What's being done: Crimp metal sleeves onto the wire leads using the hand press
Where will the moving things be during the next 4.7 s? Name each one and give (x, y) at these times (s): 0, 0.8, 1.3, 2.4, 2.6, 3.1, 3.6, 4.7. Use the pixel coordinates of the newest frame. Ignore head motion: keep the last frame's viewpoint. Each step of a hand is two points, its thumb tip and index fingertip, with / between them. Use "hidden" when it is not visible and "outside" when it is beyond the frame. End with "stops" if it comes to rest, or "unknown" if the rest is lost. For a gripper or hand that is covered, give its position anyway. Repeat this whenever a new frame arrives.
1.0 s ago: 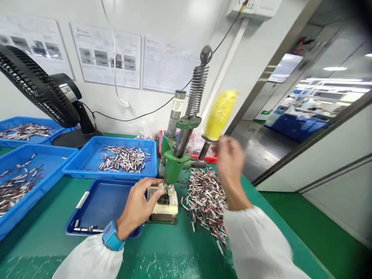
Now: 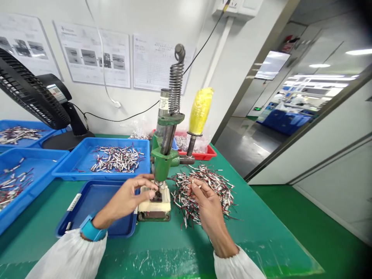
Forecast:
press lever with yellow handle: (200, 112) (200, 112) (200, 112) (200, 112) (200, 112) (200, 112) (232, 156) (203, 112)
small component with wire leads: (192, 184) (175, 190) (157, 190) (158, 192) (158, 191) (160, 193) (157, 191) hidden
left hand: (157, 187)/(159, 187) (94, 227)/(101, 222) (117, 207)/(121, 208) (152, 182)/(149, 175) (157, 183)/(156, 174) (157, 185)/(160, 176) (154, 188)/(156, 182) (114, 224)/(116, 223)
right hand: (193, 183)/(191, 180) (174, 195)/(177, 191) (157, 190)/(156, 200) (158, 192)/(159, 205) (158, 192)/(159, 205) (163, 199)/(165, 209) (242, 84)/(230, 87) (184, 183)/(185, 182)

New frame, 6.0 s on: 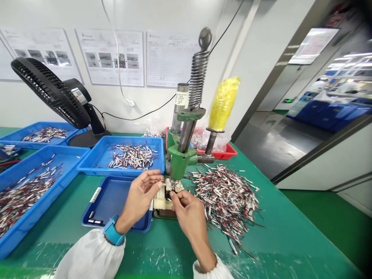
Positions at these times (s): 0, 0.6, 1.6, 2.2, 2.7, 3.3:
small metal sleeve: (162, 181) (171, 183) (171, 180) hidden hidden hidden
left hand: (164, 182)/(160, 174) (172, 182)/(175, 182) (170, 188)/(170, 179) (143, 175)/(144, 166) (137, 222)/(136, 233) (145, 193)/(147, 185)

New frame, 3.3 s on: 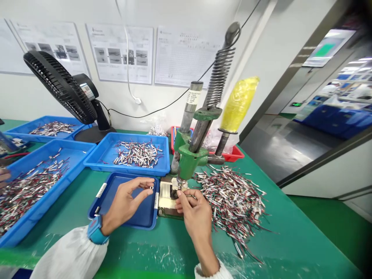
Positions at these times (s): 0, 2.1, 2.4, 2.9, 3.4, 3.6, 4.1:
small component with wire leads: hidden hidden hidden (209, 169) (180, 187) (181, 187) (177, 190)
small metal sleeve: (152, 188) (178, 183) (176, 181) hidden hidden hidden hidden
small metal sleeve: hidden hidden hidden hidden hidden (121, 196) (157, 186)
left hand: (151, 191)/(153, 183) (179, 184)/(179, 177) (174, 179)/(174, 177) (108, 213)/(109, 217) unknown
right hand: (178, 189)/(183, 195) (284, 138)/(283, 121) (201, 181)/(199, 183) (209, 170)/(210, 174) (182, 193)/(182, 191) (179, 188)/(179, 191) (175, 189)/(178, 203)

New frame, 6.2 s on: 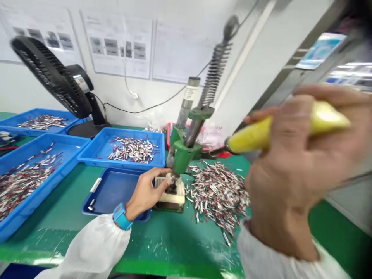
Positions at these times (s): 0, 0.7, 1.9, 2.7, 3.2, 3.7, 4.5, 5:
press lever with yellow handle: hidden (232, 108) (232, 108) (232, 108) (232, 108) (272, 121) (230, 108) (230, 108)
small component with wire leads: hidden hidden (180, 190) (172, 187) (173, 185) (170, 181) hidden hidden
left hand: (170, 185)/(171, 177) (117, 168)/(119, 162) unknown

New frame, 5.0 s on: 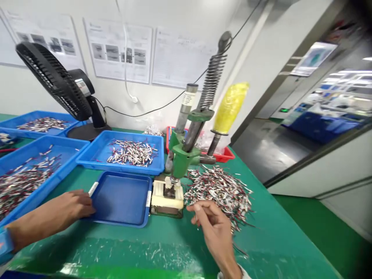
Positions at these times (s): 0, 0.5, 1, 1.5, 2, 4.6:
small component with wire leads: hidden (199, 206) (187, 197) (172, 188) (172, 188) hidden
small metal sleeve: hidden hidden (143, 182) (154, 180) (172, 180) hidden
left hand: (97, 206)/(92, 219) (101, 202)/(110, 202) (143, 182)/(145, 177) (154, 181)/(154, 176) (174, 181)/(173, 171) (78, 214)/(78, 211)
right hand: (196, 205)/(194, 208) (199, 206)/(198, 203) (189, 198)/(189, 188) (171, 187)/(172, 181) (170, 188)/(173, 181) (182, 240)/(179, 234)

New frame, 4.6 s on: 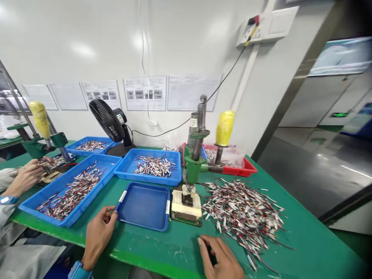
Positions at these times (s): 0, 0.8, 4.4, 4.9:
right hand: (201, 243)/(199, 239) (204, 243)/(201, 246) (173, 134)/(176, 136) (174, 127)/(177, 128)

